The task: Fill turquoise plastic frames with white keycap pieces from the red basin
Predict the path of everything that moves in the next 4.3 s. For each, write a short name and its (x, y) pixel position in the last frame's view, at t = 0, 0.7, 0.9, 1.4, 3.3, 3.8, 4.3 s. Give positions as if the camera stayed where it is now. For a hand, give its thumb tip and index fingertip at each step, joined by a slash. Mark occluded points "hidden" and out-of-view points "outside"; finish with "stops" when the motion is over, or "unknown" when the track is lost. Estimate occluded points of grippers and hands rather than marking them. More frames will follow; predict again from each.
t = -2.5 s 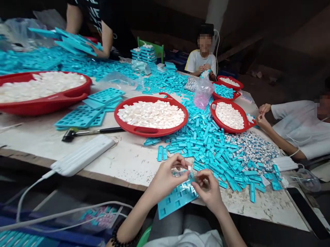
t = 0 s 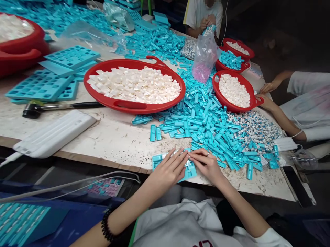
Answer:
right hand: (192, 159)/(186, 154) (194, 160)/(187, 153) (194, 160)/(188, 154) (193, 158)/(189, 155) (210, 147)/(208, 145) (245, 127)/(245, 123) (247, 126)/(251, 119)

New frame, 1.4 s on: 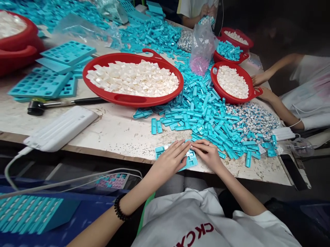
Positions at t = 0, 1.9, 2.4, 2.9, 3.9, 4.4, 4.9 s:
right hand: (193, 148)/(189, 145) (209, 137)/(207, 135) (243, 117)/(243, 114) (245, 116)/(249, 109) (185, 142)/(184, 138) (186, 145)/(182, 140) (182, 148)/(178, 145)

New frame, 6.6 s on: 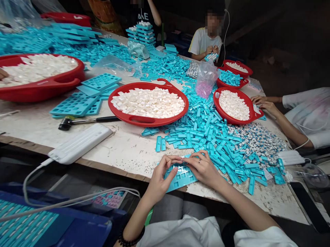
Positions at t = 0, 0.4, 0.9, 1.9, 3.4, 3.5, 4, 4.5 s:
left hand: (176, 165)/(170, 170) (167, 159)/(161, 165) (149, 107)/(150, 106) (150, 104)/(152, 103) (187, 163)/(189, 161) (186, 162)/(189, 161) (185, 164)/(187, 162) (182, 167)/(185, 164)
right hand: (187, 164)/(180, 158) (187, 165)/(181, 159) (197, 158)/(192, 152) (207, 162)/(208, 165) (191, 162)/(189, 164) (191, 162)/(190, 164) (192, 160)/(191, 158) (184, 166)/(187, 152)

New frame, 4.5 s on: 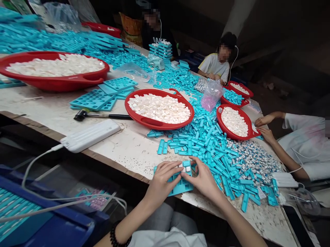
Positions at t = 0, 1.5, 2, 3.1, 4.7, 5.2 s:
white keycap: (188, 169) (183, 168) (186, 168) (184, 171) hidden (180, 155)
left hand: (181, 173)/(184, 169) (175, 174)/(181, 169) (180, 171)/(181, 159) (177, 173)/(182, 163) unknown
right hand: (183, 172)/(187, 159) (173, 171)/(178, 158) (177, 176)/(180, 157) (175, 178)/(176, 162) (248, 152)/(245, 149) (247, 149)/(246, 148)

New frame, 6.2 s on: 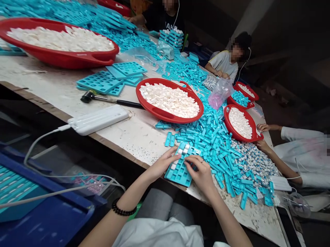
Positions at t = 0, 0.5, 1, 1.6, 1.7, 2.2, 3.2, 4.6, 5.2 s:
white keycap: hidden hidden hidden hidden hidden hidden hidden (195, 149) (184, 155)
right hand: (187, 163)/(183, 160) (183, 159)/(179, 155) (184, 159)/(180, 155) (184, 158)/(182, 154) (184, 157)/(182, 154) (185, 152)/(185, 149) (184, 106)/(182, 99) (197, 152)/(194, 148) (187, 158)/(185, 155)

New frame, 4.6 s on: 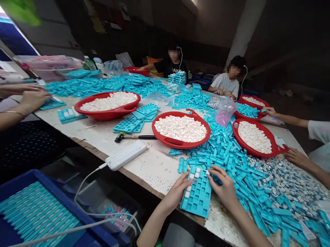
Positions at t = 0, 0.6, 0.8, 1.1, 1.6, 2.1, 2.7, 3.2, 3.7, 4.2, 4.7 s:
white keycap: (208, 172) (197, 180) (196, 180) (195, 181) (195, 183) (194, 183) hidden hidden hidden hidden (196, 184)
left hand: (193, 178)/(194, 171) (193, 178)/(194, 170) (193, 178)/(194, 171) (194, 179)/(195, 172) (198, 182)/(196, 176) (198, 182)/(194, 178) (199, 182)/(192, 178) (198, 180)/(192, 177) (199, 182)/(193, 177) (198, 181)/(195, 175) (194, 182)/(192, 172)
right hand: (211, 175)/(207, 171) (201, 183)/(198, 180) (198, 183)/(195, 180) (198, 184)/(195, 180) (198, 186)/(195, 184) (198, 187)/(195, 182) (198, 187)/(195, 182) (198, 186)/(195, 182) (197, 187)/(195, 183) (198, 185)/(196, 180) (197, 188)/(210, 165)

